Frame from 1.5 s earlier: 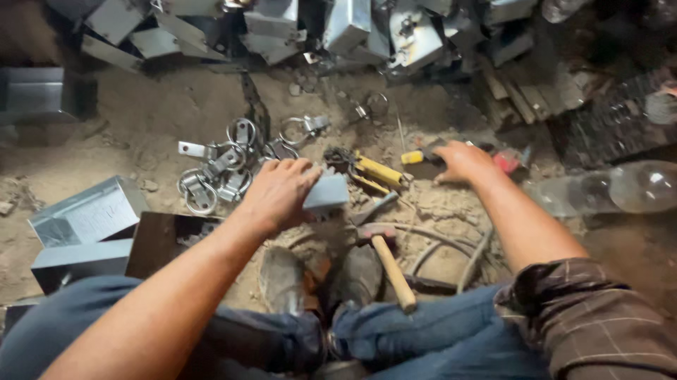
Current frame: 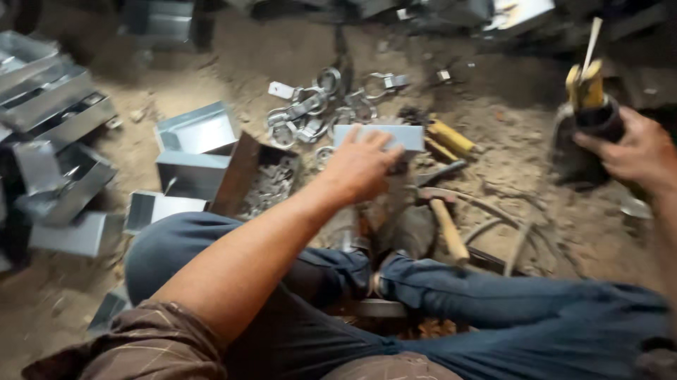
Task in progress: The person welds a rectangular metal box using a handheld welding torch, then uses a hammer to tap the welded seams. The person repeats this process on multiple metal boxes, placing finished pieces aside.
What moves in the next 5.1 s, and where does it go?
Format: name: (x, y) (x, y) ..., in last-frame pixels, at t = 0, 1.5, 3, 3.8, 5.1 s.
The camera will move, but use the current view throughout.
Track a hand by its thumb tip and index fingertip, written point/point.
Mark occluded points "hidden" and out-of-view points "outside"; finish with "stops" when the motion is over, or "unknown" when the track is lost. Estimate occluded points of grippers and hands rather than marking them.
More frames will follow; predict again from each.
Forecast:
yellow welding electrode holder: (592, 109) (500, 194) (491, 204) stops
left hand: (382, 186)/(401, 147) (372, 159)/(380, 128) (377, 148)/(381, 133) stops
right hand: (578, 137)/(585, 116) (465, 214)/(477, 202) (459, 224)/(467, 208) (458, 224)/(470, 206) (455, 225)/(462, 211)

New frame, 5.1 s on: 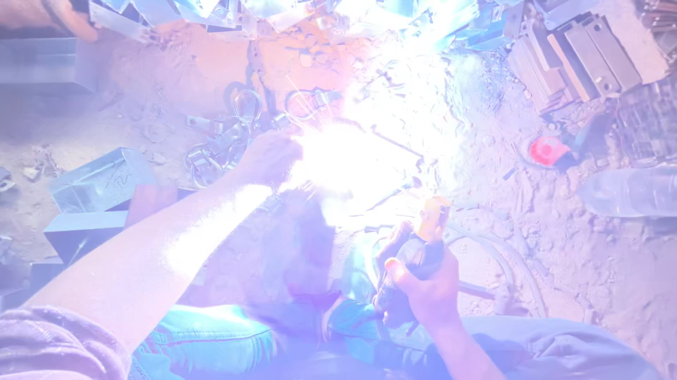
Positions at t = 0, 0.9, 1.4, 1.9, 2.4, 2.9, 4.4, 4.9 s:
yellow welding electrode holder: (427, 237) (424, 235) (440, 236) (425, 233) (426, 235) (452, 236) (422, 244) (419, 246)
right hand: (390, 261)/(399, 242) (392, 261)/(404, 250) (403, 255)/(413, 239) (392, 260)/(403, 239) (393, 259)/(403, 246) (416, 257)/(426, 243) (388, 269)/(404, 237) (384, 268)/(402, 228)

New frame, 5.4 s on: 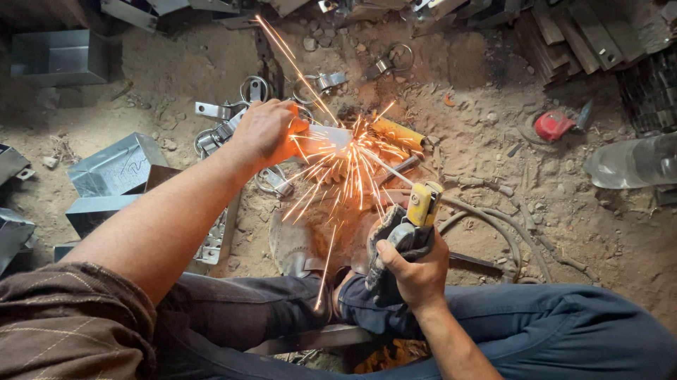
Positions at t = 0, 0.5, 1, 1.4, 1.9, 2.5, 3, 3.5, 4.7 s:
yellow welding electrode holder: (417, 223) (419, 224) (420, 224) (454, 224) (432, 229) (420, 234) (424, 232) (450, 227) (439, 219)
right hand: (381, 245)/(400, 213) (381, 243)/(396, 237) (384, 246)/(397, 240) (414, 237)/(428, 220) (397, 249)/(409, 226) (386, 257)/(393, 244) (388, 253)/(400, 232) (407, 247)/(421, 231) (397, 233)/(410, 235)

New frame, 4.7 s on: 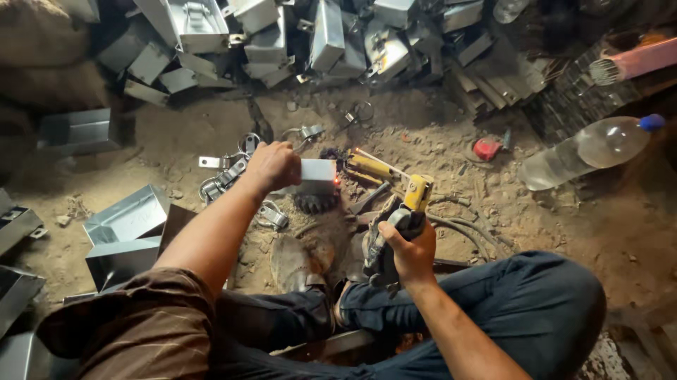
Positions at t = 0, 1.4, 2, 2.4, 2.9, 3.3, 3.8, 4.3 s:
yellow welding electrode holder: (410, 208) (400, 209) (401, 214) (403, 219) (403, 217) (407, 210) (397, 209) (396, 210)
left hand: (295, 178)/(294, 173) (294, 192)/(293, 195) (298, 171)/(291, 166) (285, 158)/(285, 162) (282, 161)/(282, 164) (285, 154)/(284, 153) (296, 171)/(298, 161) (299, 178)/(301, 156)
right hand: (382, 224)/(392, 225) (373, 226)/(381, 228) (373, 232)/(381, 230) (376, 234)/(379, 231) (376, 233)/(381, 234) (379, 227)/(388, 227) (367, 231)/(377, 228) (368, 232)/(383, 226)

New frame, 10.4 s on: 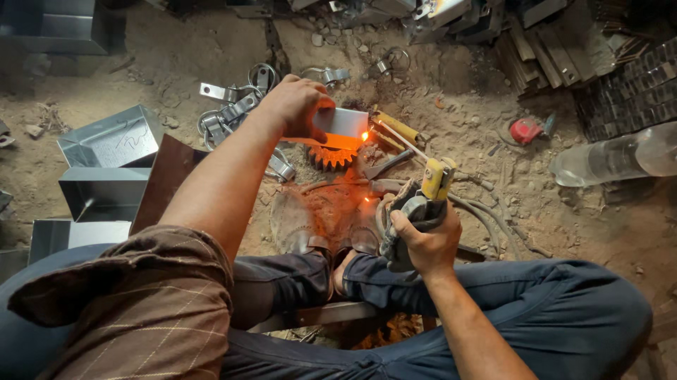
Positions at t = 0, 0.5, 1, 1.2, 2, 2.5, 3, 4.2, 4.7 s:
left hand: (320, 143)/(330, 106) (318, 142)/(334, 104) (328, 130)/(332, 101) (328, 98)/(328, 95) (326, 91)/(325, 89) (336, 89)/(334, 87) (336, 79)/(335, 76) (323, 81)/(326, 73) (331, 80)/(328, 75)

